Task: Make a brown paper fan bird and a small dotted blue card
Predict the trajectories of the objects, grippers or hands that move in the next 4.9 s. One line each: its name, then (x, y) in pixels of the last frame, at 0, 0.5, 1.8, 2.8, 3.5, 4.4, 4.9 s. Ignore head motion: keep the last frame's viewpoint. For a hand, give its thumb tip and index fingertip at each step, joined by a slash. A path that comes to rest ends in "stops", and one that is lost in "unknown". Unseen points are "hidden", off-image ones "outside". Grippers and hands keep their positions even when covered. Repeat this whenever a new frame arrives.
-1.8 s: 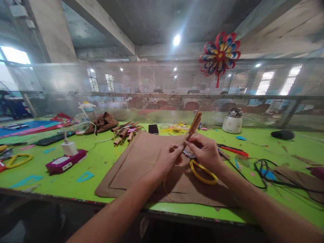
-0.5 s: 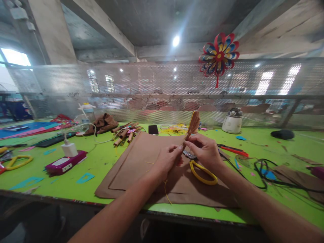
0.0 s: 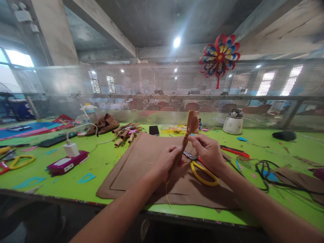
brown paper fan bird: (186, 140) (186, 141) (184, 141) (172, 132) (169, 136) (167, 134) (172, 138)
small pleated brown paper wing: hidden hidden hidden (181, 148) (184, 143) (184, 142) (186, 144)
left hand: (183, 147)/(182, 154) (183, 147)/(183, 154) (181, 145)/(184, 152) (171, 139)/(177, 139) (176, 144)/(175, 145) (177, 147)/(177, 147) (181, 151)/(182, 148)
right hand: (191, 139)/(188, 143) (191, 139)/(188, 140) (192, 140)/(189, 141) (183, 149)/(182, 149) (192, 141)/(191, 140) (193, 141)/(189, 141) (191, 144)/(189, 143)

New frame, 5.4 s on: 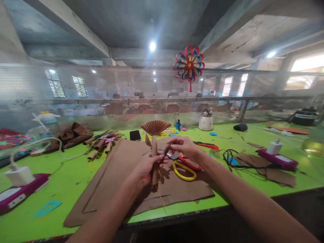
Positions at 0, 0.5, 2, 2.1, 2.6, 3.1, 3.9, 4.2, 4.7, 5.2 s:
right hand: (170, 148)/(168, 145) (163, 149)/(163, 154) (164, 151)/(166, 153) (165, 151)/(166, 153) (165, 152)/(167, 154) (165, 152)/(167, 154) (165, 152)/(166, 155) (165, 150)/(167, 154) (167, 147)/(171, 151) (166, 151)/(170, 154)

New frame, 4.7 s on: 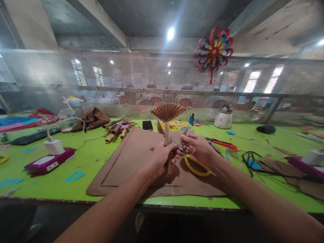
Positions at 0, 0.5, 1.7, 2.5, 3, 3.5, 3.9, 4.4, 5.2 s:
brown paper fan bird: (168, 132) (166, 131) (164, 130) (166, 131) (171, 130) (169, 128) (169, 126) (169, 127) (164, 122)
small pleated brown paper wing: (185, 134) (181, 137) (179, 133) (181, 132) (180, 133) (181, 133) (181, 132) (175, 133) (170, 129)
blue hot glue gun: (210, 143) (210, 143) (210, 143) (210, 143) (210, 143) (210, 143) (210, 143) (210, 143) (197, 141)
left hand: (179, 145)/(179, 149) (180, 146)/(178, 145) (178, 142)/(179, 144) (179, 146)/(178, 146) (181, 142)/(180, 148) (171, 135)/(175, 143) (175, 134)/(176, 141) (173, 133)/(177, 138) (169, 131)/(170, 130)
right hand: (182, 137)/(186, 142) (180, 140)/(183, 145) (180, 142)/(175, 140) (181, 138)/(179, 141) (180, 138)/(179, 142) (181, 138)/(180, 142) (181, 136)/(181, 141) (173, 138)/(175, 143) (195, 138)/(199, 143)

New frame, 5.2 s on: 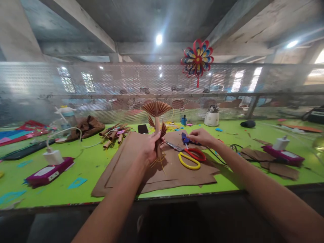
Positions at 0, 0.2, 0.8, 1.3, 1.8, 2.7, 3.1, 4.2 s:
brown paper fan bird: (157, 126) (158, 124) (162, 125) (158, 123) (165, 123) stops
small pleated brown paper wing: (163, 131) (163, 131) (170, 134) (171, 132) (177, 144) (175, 141) stops
blue hot glue gun: (187, 140) (186, 140) (186, 140) (200, 121) (197, 125) (194, 126) stops
left hand: (163, 133)/(163, 132) (163, 133)/(164, 131) (168, 137)/(169, 133) (166, 136)/(167, 129) (171, 145)/(172, 140) (168, 144)/(171, 139) stops
right hand: (186, 137)/(190, 142) (190, 145)/(192, 148) (191, 145)/(189, 143) (204, 125)/(197, 124) (200, 128)/(193, 137) (197, 131)/(191, 137) stops

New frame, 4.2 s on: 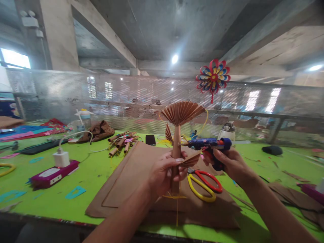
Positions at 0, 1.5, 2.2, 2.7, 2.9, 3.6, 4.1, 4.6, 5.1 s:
brown paper fan bird: (177, 140) (175, 140) (169, 137) (178, 142) (177, 141) (184, 145) (188, 148) stops
small pleated brown paper wing: (190, 161) (186, 159) (183, 148) (193, 147) (192, 150) (198, 146) stops
blue hot glue gun: (213, 146) (210, 145) (197, 158) (196, 158) (196, 158) (195, 159) hidden hidden hidden
left hand: (183, 162)/(185, 157) (180, 160)/(184, 156) (179, 153)/(178, 150) (190, 160)/(187, 157) (189, 159)/(187, 157) (191, 164)/(189, 160) (195, 166)/(192, 165) (196, 167)/(193, 168) (189, 157)/(191, 168)
right hand: (213, 152)/(207, 159) (208, 152)/(204, 155) (202, 152)/(200, 151) (188, 155)/(188, 160) (192, 157)/(188, 157) (197, 152)/(195, 153) stops

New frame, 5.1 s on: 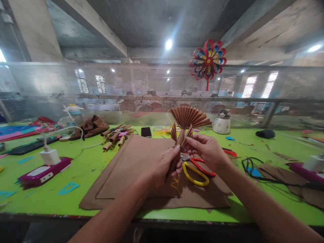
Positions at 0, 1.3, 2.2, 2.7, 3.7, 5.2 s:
left hand: (181, 146)/(183, 157) (182, 148)/(184, 158) (181, 149)/(188, 160) (181, 148)/(187, 160) (186, 151)/(187, 159) (185, 152)/(188, 157)

